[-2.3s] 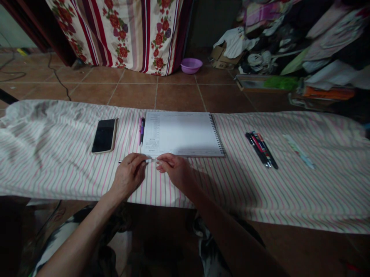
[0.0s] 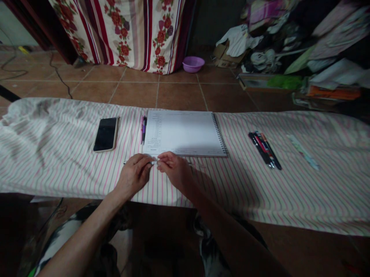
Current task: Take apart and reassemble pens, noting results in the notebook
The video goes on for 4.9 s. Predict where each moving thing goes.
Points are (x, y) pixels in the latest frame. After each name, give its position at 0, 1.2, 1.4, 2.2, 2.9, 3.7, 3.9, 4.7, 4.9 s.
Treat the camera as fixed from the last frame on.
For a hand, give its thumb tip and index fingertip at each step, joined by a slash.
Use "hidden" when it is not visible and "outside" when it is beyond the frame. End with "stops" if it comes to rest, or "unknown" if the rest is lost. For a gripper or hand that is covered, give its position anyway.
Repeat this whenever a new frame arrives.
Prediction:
thin pen ink refill: hidden (174, 160) (173, 159) (166, 161) (163, 162) (162, 164) (161, 164) (164, 163) (165, 163)
right hand: (159, 162)/(158, 159) (175, 162)/(174, 163) (174, 161)/(173, 162) (173, 162)/(167, 162) (171, 164)/(166, 164) (166, 166)/(163, 162) (165, 167)/(162, 161) (168, 165)/(161, 156) (172, 164)/(162, 157)

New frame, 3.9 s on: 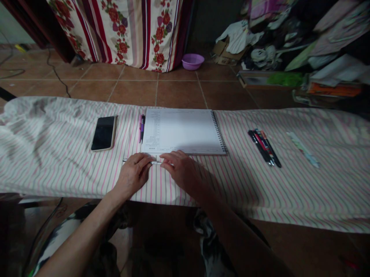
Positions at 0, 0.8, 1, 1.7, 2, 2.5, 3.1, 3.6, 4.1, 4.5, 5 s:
left hand: (150, 165)/(155, 160) (150, 164)/(155, 161) (150, 164)/(155, 160) (151, 164)/(156, 160) (154, 166)/(158, 160) (155, 165)/(159, 160) (158, 165)/(161, 160) stops
right hand: (163, 165)/(160, 160) (167, 163)/(159, 154) (170, 163)/(160, 156) (163, 162)/(161, 162) (164, 162)/(160, 160) (165, 162)/(162, 156) (167, 162)/(164, 155) (179, 157)/(176, 151) (196, 166)/(194, 166) (194, 173)/(193, 173) (193, 170)/(192, 173)

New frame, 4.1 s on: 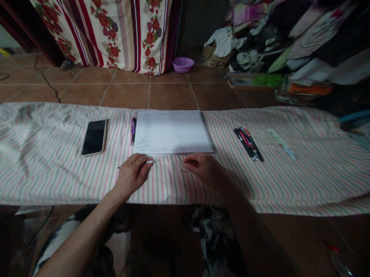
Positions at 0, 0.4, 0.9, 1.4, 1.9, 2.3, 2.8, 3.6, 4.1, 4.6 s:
right hand: (186, 164)/(184, 164) (185, 172)/(184, 172) (183, 169)/(183, 172) (172, 167)/(168, 166) (169, 164)/(162, 160) (168, 164)/(162, 163) (167, 164)/(162, 164) (166, 164)/(161, 163) (166, 164)/(160, 164) (164, 164)/(160, 159)

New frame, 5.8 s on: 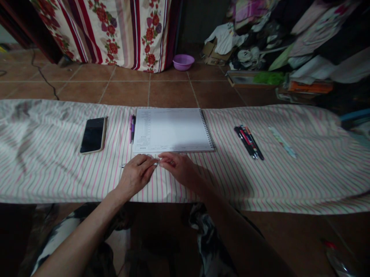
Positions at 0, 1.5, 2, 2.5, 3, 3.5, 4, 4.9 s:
right hand: (162, 163)/(159, 158) (162, 164)/(158, 165) (190, 153)/(187, 152) (185, 164)/(185, 161) (173, 162)/(168, 160) (167, 163)/(165, 161) stops

